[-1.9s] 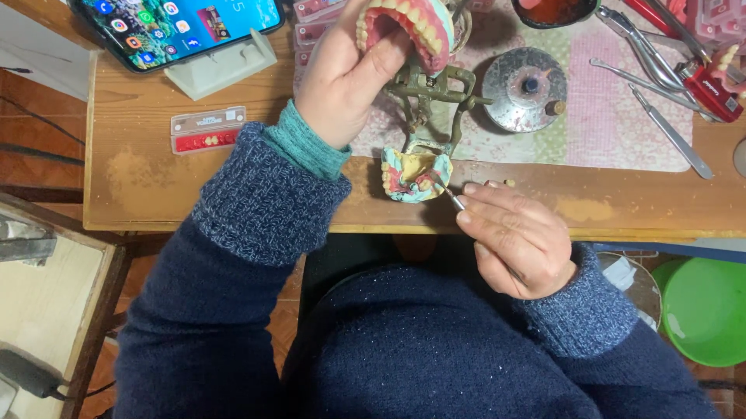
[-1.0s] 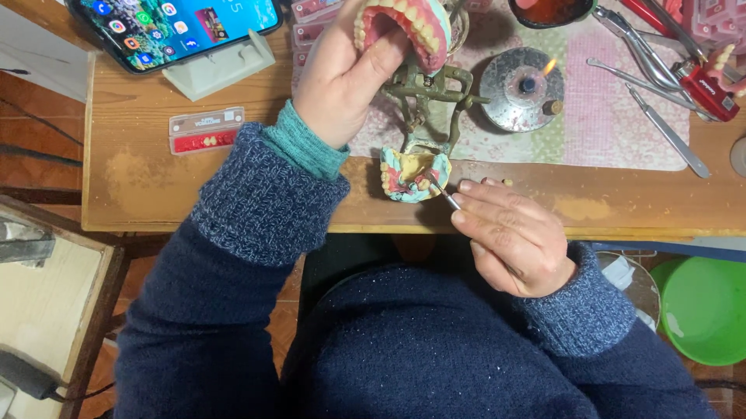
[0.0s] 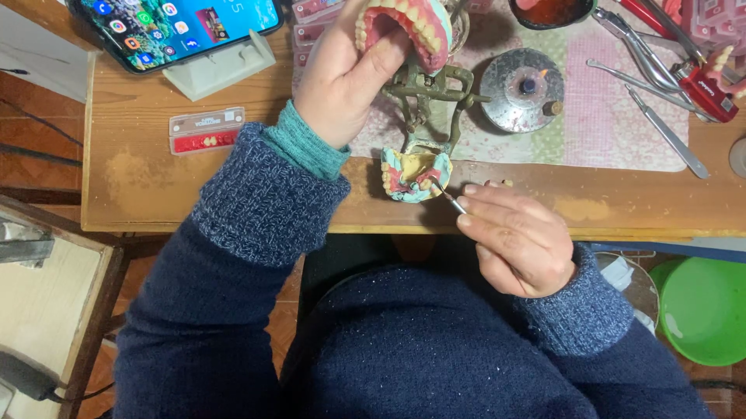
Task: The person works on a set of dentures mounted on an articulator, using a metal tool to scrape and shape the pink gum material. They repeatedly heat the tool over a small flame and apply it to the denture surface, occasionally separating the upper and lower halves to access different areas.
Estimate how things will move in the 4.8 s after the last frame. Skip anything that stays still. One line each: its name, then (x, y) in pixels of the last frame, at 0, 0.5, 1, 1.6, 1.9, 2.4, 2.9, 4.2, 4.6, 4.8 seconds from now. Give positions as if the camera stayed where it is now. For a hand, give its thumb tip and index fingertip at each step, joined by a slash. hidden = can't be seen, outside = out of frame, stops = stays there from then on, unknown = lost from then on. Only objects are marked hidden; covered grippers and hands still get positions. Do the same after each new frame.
articulator with denture casts: (422, 105) (422, 105) (423, 101) (427, 90) (427, 92) (442, 92) (453, 98) (445, 103) stops
slim metal wax spatula: (458, 206) (455, 203) (480, 193) (666, 67) (661, 76) (598, 111) (603, 119) stops
small artificial tooth: (508, 183) (508, 183) (508, 183) (508, 183) (508, 183) (508, 183) hidden (428, 178) stops
left hand: (404, 42)/(406, 7) (403, 42)/(407, 9) (403, 42)/outside (401, 33)/outside (406, 39)/outside (434, 38)/outside (466, 57)/(469, 1) (461, 60)/outside stops
right hand: (483, 232)/(466, 215) (480, 232)/(464, 211) (504, 227)/(494, 202) (676, 66)/(668, 40) (648, 149)/(679, 71) (587, 138)/(593, 130) (517, 184)/(513, 171) (441, 185)/(442, 172) (438, 187)/(434, 172) (439, 186)/(432, 170)

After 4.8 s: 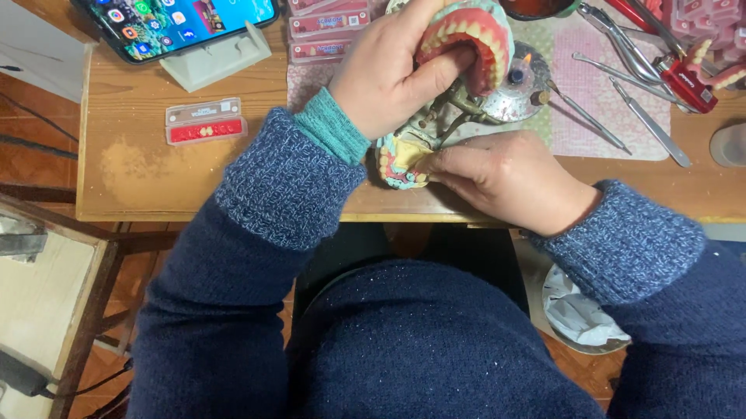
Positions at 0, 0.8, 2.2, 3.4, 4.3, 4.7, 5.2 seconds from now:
articulator with denture casts: (441, 102) (432, 102) (441, 164) (428, 164) (148, 153) (178, 177) (333, 143)
left hand: (454, 63)/(454, 0) (426, 52)/outside (427, 237)/(457, 122) (437, 208)/(438, 118) (226, 193)/(53, 149) (253, 218)/(73, 166) (368, 202)/(259, 105)
right hand: (436, 184)/(430, 169) (426, 201)/(444, 153) (438, 219)/(454, 169) (441, 215)/(461, 160) (282, 250)/(256, 184) (439, 216)/(481, 140) outside

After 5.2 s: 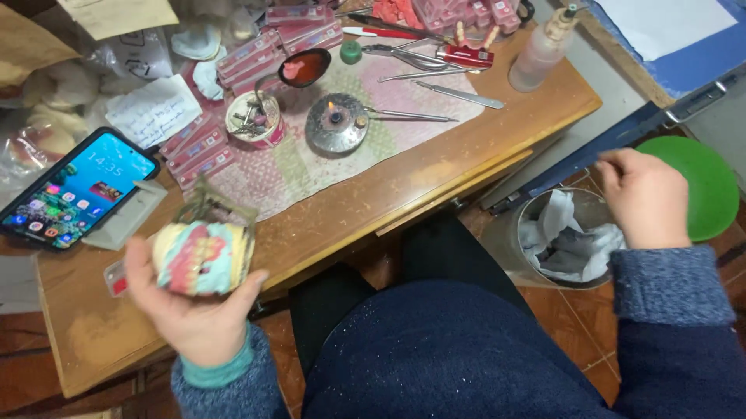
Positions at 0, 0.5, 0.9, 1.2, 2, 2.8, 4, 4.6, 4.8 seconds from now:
articulator with denture casts: (206, 247) (250, 224) (259, 209) (268, 209) (275, 206) stops
slim metal wax spatula: (410, 115) (403, 130) (390, 143) (387, 118) (380, 77) (393, 112) (353, 189) (351, 215) (349, 218)
left hand: (261, 274)/(131, 250) (302, 246)/(195, 216) (315, 240)/(215, 204) (318, 238)/(223, 200) (323, 241)/(235, 191) (322, 241)/(235, 189) (327, 247)/(234, 193) stops
right hand: (592, 169)/(604, 173) (420, 140)/(427, 141) (382, 146)/(378, 128) (391, 108)/(383, 111) (383, 64)/(369, 73) (412, 98)/(393, 103) (366, 186)/(360, 189) (356, 218)/(348, 208) (353, 220)/(347, 211)

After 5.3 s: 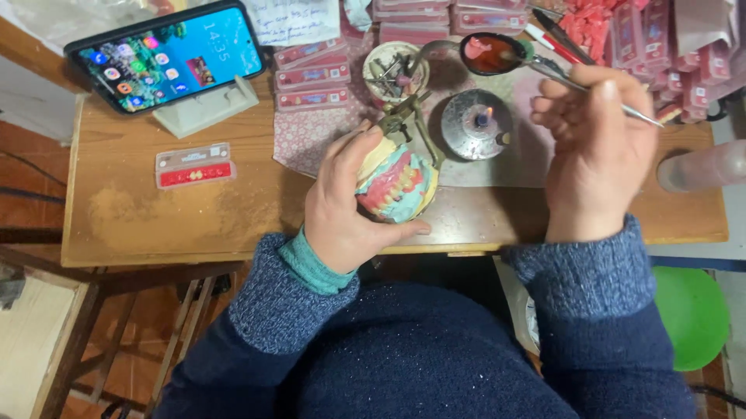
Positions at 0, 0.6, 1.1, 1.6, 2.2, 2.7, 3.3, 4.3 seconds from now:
slim metal wax spatula: (586, 91) (569, 151) (499, 214) (498, 229) (483, 242) (483, 243) (580, 89) (496, 191)
right hand: (613, 97)/(589, 92) (599, 141)/(559, 144) (521, 223)/(495, 212) (513, 237)/(494, 220) (489, 249)/(479, 233) (489, 251)/(479, 236) (600, 78)/(569, 79) (527, 189)/(501, 194)

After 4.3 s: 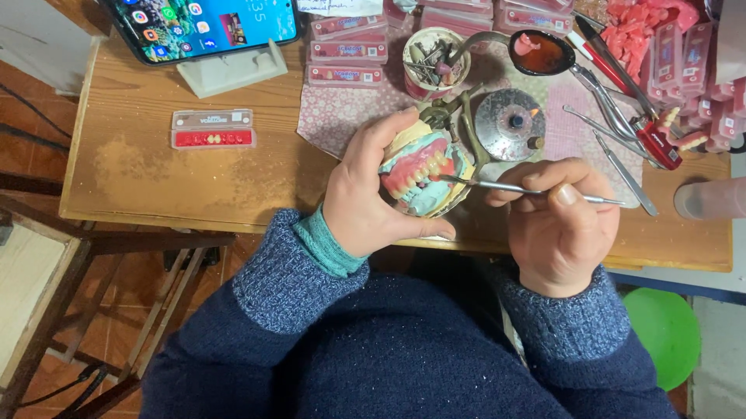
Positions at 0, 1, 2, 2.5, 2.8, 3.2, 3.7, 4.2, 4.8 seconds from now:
slim metal wax spatula: (530, 190) (533, 203) (641, 143) (653, 104) (660, 108) (624, 130) (581, 147) (560, 143) (552, 154)
left hand: (451, 232)/(408, 113) (451, 230)/(410, 114) (446, 238)/(401, 119) (444, 238)/(396, 116) (443, 236)/(395, 115) (446, 237)/(400, 115) (445, 243)/(409, 123) (446, 246)/(409, 123) (446, 249)/(410, 123)
right hand: (565, 191)/(534, 194) (554, 210)/(532, 205) (694, 148)/(645, 152) (672, 103)/(648, 98) (688, 109)/(651, 108) (671, 115)/(628, 139) (592, 132)/(559, 155) (581, 120)/(548, 146) (603, 129)/(561, 163)

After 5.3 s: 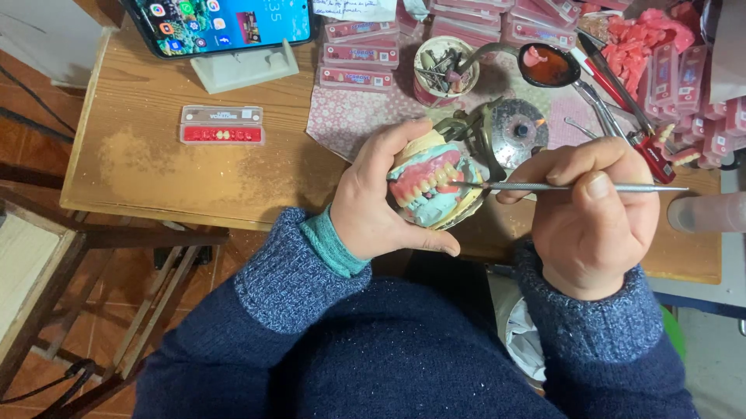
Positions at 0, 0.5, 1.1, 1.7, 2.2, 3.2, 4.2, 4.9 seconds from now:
slim metal wax spatula: (569, 186) (584, 157) (549, 158) (569, 184) (585, 180) (555, 158) (566, 164) (612, 143)
right hand: (597, 179)/(563, 188) (613, 133)/(575, 168) (590, 133)/(551, 164) (601, 177)/(570, 186) (624, 171)/(587, 180) (605, 133)/(558, 155) (611, 148)/(567, 167) (674, 126)/(620, 149)

